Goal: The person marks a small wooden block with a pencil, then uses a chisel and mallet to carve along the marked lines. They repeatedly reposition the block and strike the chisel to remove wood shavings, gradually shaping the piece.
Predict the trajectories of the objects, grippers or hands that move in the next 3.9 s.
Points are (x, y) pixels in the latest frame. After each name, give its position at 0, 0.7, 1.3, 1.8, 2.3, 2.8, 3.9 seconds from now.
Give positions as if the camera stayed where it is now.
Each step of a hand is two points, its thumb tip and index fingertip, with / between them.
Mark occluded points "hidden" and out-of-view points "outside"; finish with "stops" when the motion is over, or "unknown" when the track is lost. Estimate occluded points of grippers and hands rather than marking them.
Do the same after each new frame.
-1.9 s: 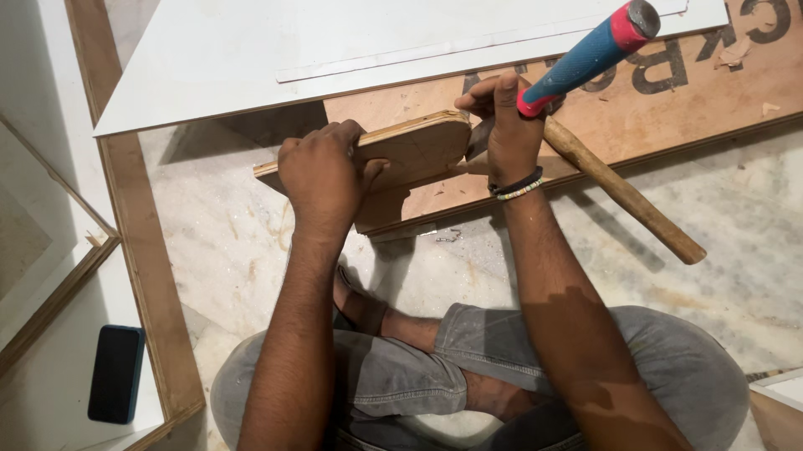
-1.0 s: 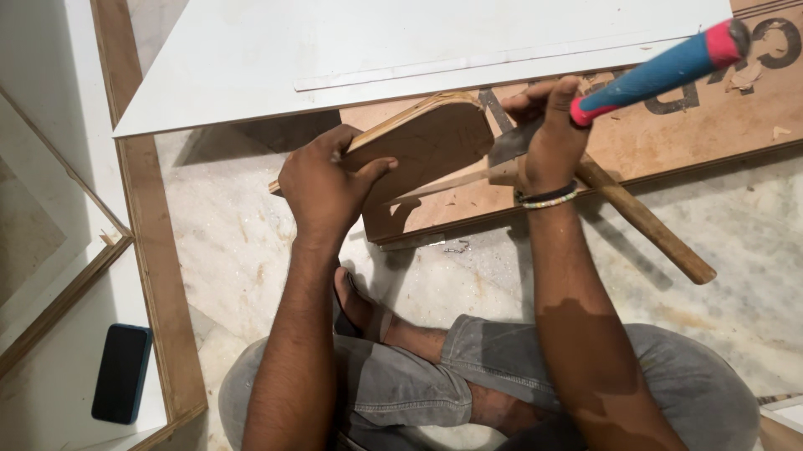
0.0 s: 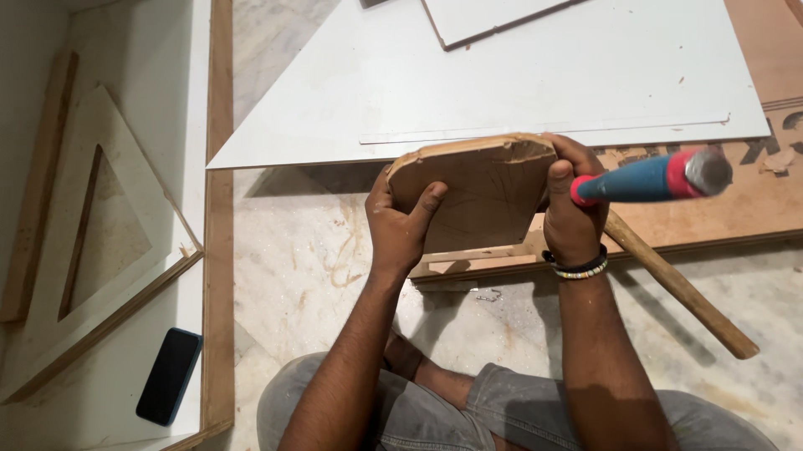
small plywood block with pencil marks: (474, 190) (477, 212) (486, 204) stops
chisel with blue and red handle: (602, 188) (591, 192) (590, 185) (592, 185) (594, 188) (590, 182) (585, 186)
left hand: (442, 186)/(424, 166) (461, 192)/(453, 174) (463, 186)/(452, 173) (471, 187)/(451, 173) (472, 202)/(448, 191) (473, 201)/(450, 193) (459, 199)/(441, 188)

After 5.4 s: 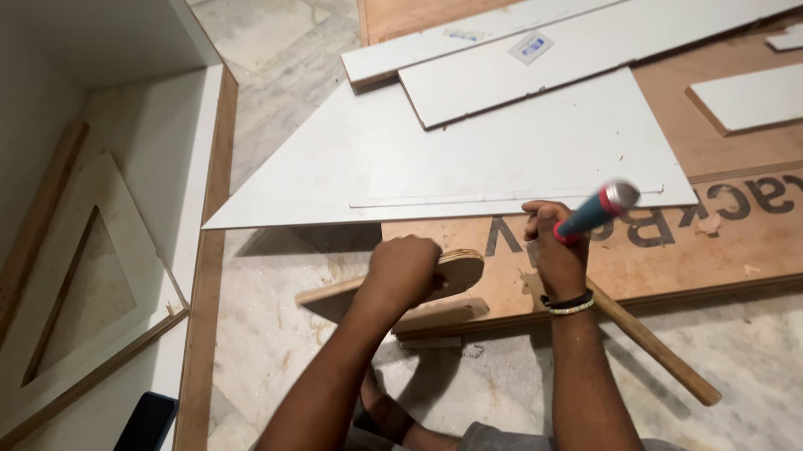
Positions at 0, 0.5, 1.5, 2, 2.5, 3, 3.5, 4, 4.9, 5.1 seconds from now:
small plywood block with pencil marks: (391, 284) (401, 284) (412, 276) (419, 277) (414, 273) (406, 286) (405, 279) (409, 278) (408, 292) (409, 293)
chisel with blue and red handle: (575, 227) (587, 241) (556, 229) (542, 230) (548, 230) (536, 256) (562, 254) (545, 257) (539, 263) (540, 246)
left hand: (441, 284)/(432, 271) (447, 279)/(438, 272) (454, 276)/(448, 274) (455, 271)/(453, 273) (463, 269)/(454, 267) (462, 280)/(453, 275) (465, 284)/(452, 276) (470, 280)/(456, 273) (463, 282)/(453, 272) (464, 283)/(456, 273)
right hand: (542, 205)/(525, 208) (554, 215)/(527, 225) (515, 216)/(500, 226) (509, 212)/(494, 225) (519, 211)/(500, 222) (506, 229)/(492, 238) (516, 236)/(504, 243) (507, 233)/(500, 239) (506, 240)/(498, 242) (507, 228)/(498, 236)

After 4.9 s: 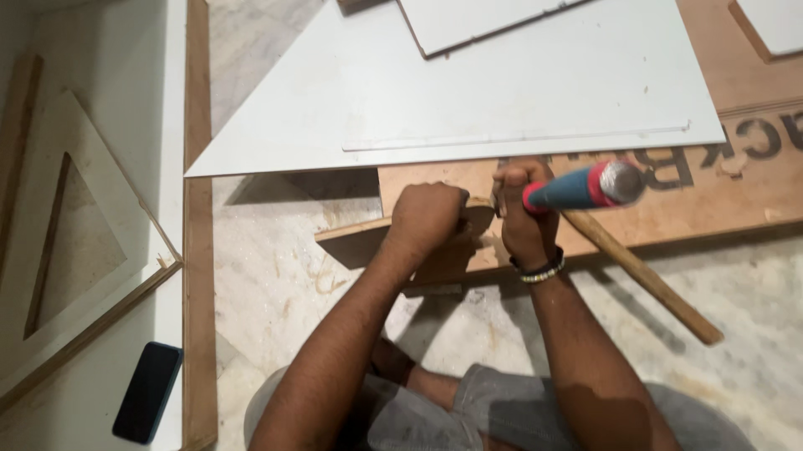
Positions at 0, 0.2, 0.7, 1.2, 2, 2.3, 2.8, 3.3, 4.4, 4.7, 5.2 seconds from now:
chisel with blue and red handle: (548, 197) (552, 178) (544, 173) (517, 177) (539, 157) (584, 148) (563, 188) (563, 179) (571, 191) (661, 217) (588, 209)
left hand: (462, 218)/(452, 208) (464, 220)/(455, 209) (464, 226)/(456, 217) (459, 221)/(453, 210) (457, 221)/(448, 212) (460, 224)/(451, 213) (457, 221)/(450, 218) (457, 219)/(454, 217) (438, 242)/(426, 232) (453, 234)/(433, 227) (449, 231)/(435, 225)
right hand: (513, 171)/(503, 174) (516, 157)/(504, 167) (513, 157)/(500, 165) (483, 170)/(476, 171) (492, 151)/(488, 147) (554, 142)/(544, 137) (542, 180)/(522, 187) (533, 165)/(528, 177) (543, 175)/(537, 183) (620, 200)/(605, 202) (550, 187)/(558, 202)

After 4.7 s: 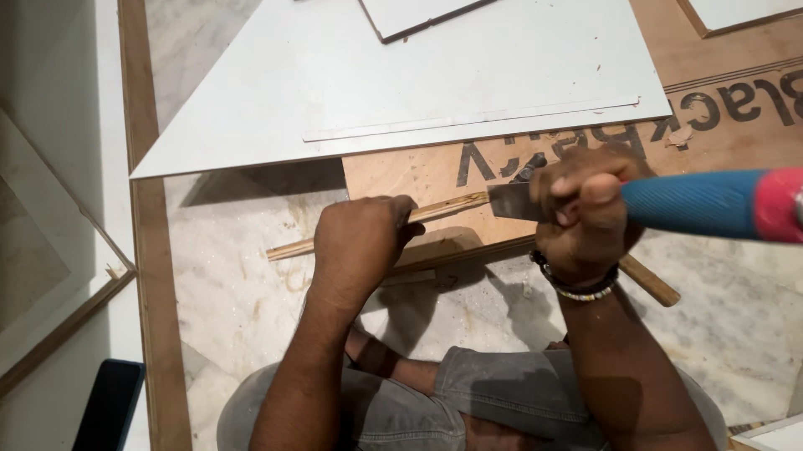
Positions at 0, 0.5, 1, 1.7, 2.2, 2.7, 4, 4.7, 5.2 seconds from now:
small plywood block with pencil marks: (379, 227) (383, 225) (383, 230) (372, 205) (397, 219) (402, 217) (438, 243) (442, 237) (435, 252)
chisel with blue and red handle: (621, 203) (552, 199) (542, 192) (593, 142) (524, 140) (520, 153) (493, 167) (510, 161) (525, 156)
left hand: (420, 231)/(399, 225) (416, 228)/(401, 223) (419, 229)/(401, 222) (423, 194)/(392, 157) (450, 191)/(411, 164) (415, 216)/(366, 180) (424, 234)/(374, 196) (424, 228)/(389, 178) (408, 231)/(391, 209)
right hand: (583, 188)/(569, 192) (515, 180)/(523, 193) (508, 174)/(512, 182) (579, 114)/(569, 138) (499, 122)/(500, 132) (486, 139)/(489, 142) (465, 162)/(466, 158) (483, 153)/(485, 148) (500, 143)/(500, 145)

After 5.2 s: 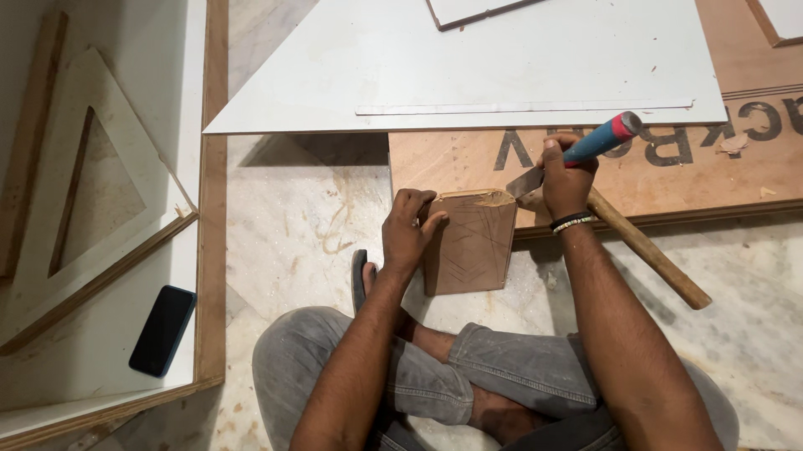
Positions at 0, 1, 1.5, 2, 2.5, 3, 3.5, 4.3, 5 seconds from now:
small plywood block with pencil marks: (469, 241) (478, 240) (477, 248) (476, 264) (494, 257) (485, 264) (474, 243) (477, 253) (482, 251)
chisel with blue and red handle: (571, 158) (567, 156) (564, 157) (550, 167) (549, 132) (552, 175) (608, 189) (600, 185) (542, 189)
left hand: (446, 217)/(432, 194) (455, 210)/(448, 190) (459, 215)/(452, 198) (467, 220)/(457, 217) (469, 236)/(481, 238) (465, 252)/(465, 255) (460, 226)/(451, 202) (450, 226)/(457, 201) (457, 231)/(453, 205)
right hand: (547, 142)/(548, 144) (543, 139)/(545, 141) (539, 141)/(541, 143) (526, 159)/(524, 176) (517, 137)/(515, 137) (526, 191)/(523, 178) (587, 179)/(577, 184) (566, 177)/(564, 177) (548, 185)/(542, 175)

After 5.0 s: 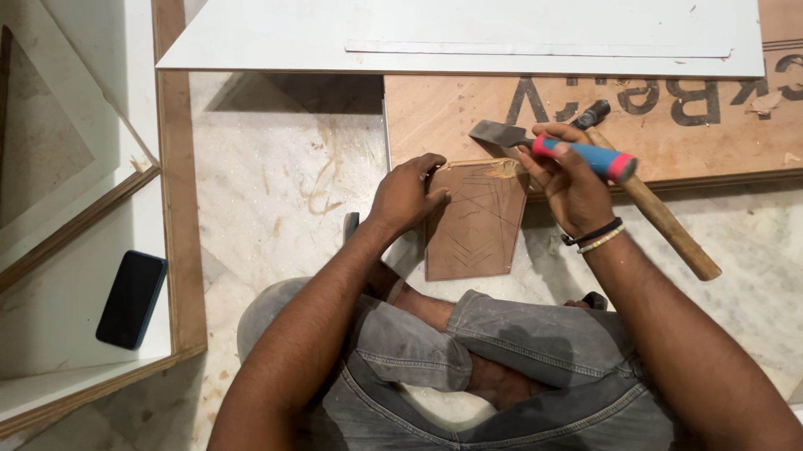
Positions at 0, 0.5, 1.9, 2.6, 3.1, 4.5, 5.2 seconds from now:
small plywood block with pencil marks: (474, 218) (474, 217) (429, 155) (429, 150) (430, 156) (425, 103) (423, 113)
chisel with blue and red handle: (552, 149) (573, 133) (616, 66) (597, 69) (584, 78) (623, 65) (591, 75)
left hand: (447, 194)/(442, 162) (443, 196)/(431, 178) (496, 170)/(464, 98) (496, 166)/(462, 97) (497, 174)/(464, 97) (485, 115)/(465, 96) (480, 107)/(464, 98)
right hand: (562, 146)/(553, 131) (601, 134)/(610, 116) (674, 9)/(652, 29) (661, 23)/(634, 42) (597, 38)/(589, 50) (624, 28)/(594, 58) (595, 37)/(579, 59)

